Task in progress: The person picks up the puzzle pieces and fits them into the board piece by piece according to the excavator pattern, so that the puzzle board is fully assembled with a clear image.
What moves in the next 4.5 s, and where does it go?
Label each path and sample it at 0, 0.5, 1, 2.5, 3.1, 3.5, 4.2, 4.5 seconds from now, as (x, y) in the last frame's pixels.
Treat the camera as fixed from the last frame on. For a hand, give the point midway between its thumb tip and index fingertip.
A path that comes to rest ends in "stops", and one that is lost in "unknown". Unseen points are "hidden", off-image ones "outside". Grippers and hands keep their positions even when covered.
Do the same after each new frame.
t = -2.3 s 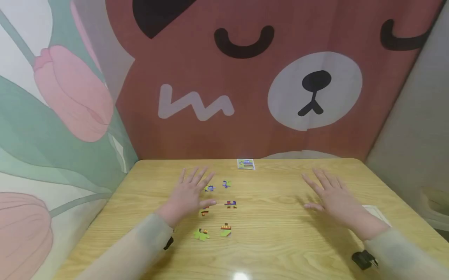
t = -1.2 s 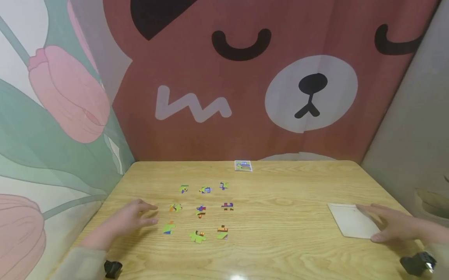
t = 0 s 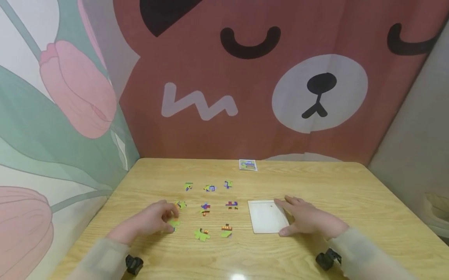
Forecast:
green puzzle piece with blue corner: (174, 225) (180, 228) (240, 212) (258, 223) stops
left hand: (177, 225) (185, 219) (244, 206) (260, 219) (243, 217) (212, 228) (208, 232) (208, 233)

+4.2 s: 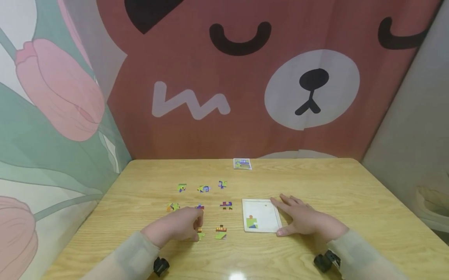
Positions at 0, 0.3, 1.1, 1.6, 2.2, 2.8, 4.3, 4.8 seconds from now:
green puzzle piece with track tip: (199, 234) (199, 233) (233, 220) (263, 223) stops
left hand: (202, 234) (202, 235) (237, 215) (267, 218) (267, 220) (263, 220) (224, 233) (226, 230)

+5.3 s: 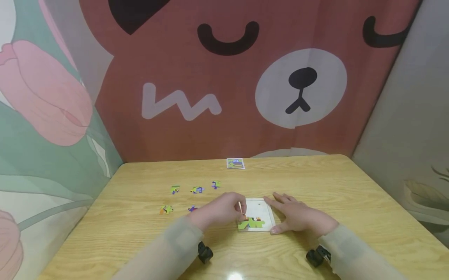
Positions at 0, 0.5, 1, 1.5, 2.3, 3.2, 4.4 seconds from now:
green puzzle piece with orange track: (243, 223) (264, 222) (266, 222) (261, 213) (259, 212) (267, 221) (266, 222)
left hand: (246, 218) (268, 216) (270, 216) (265, 208) (261, 207) (270, 214) (265, 213)

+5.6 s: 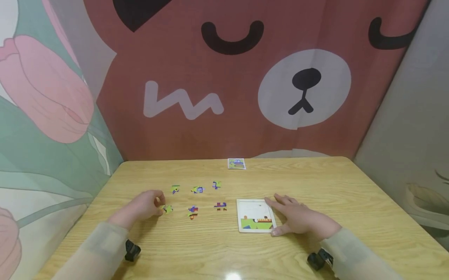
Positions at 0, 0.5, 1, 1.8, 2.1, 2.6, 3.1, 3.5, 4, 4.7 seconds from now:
green puzzle piece with orange patch: (167, 208) (175, 207) (222, 204) (247, 213) stops
left hand: (164, 210) (173, 205) (219, 201) (247, 211) (246, 212) (247, 215) (245, 212) (214, 198) (193, 207) (195, 208)

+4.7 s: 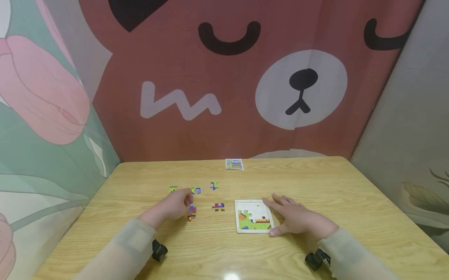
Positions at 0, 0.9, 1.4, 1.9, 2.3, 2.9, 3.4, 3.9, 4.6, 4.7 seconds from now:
purple and red puzzle piece: (192, 212) (246, 210) (254, 213) stops
red and blue puzzle piece: (218, 207) (218, 207) (218, 207) (218, 207) (218, 207) (218, 207) (220, 206) (222, 206) (262, 208) (263, 210)
left hand: (193, 209) (247, 202) (256, 207) (256, 213) (256, 212) (227, 199) (219, 209) (221, 204) (260, 204) (262, 207)

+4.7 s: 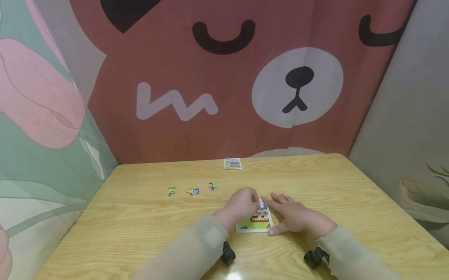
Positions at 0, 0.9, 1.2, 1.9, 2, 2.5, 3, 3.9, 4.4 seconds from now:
green puzzle piece with dark stripe: (171, 191) (171, 191) (171, 191) (171, 191) (171, 191) (171, 191) (170, 191) (228, 202) (240, 206)
left hand: (260, 206) (262, 213) (263, 216) (205, 193) (195, 190) (167, 190) (171, 193) (228, 197) (241, 200)

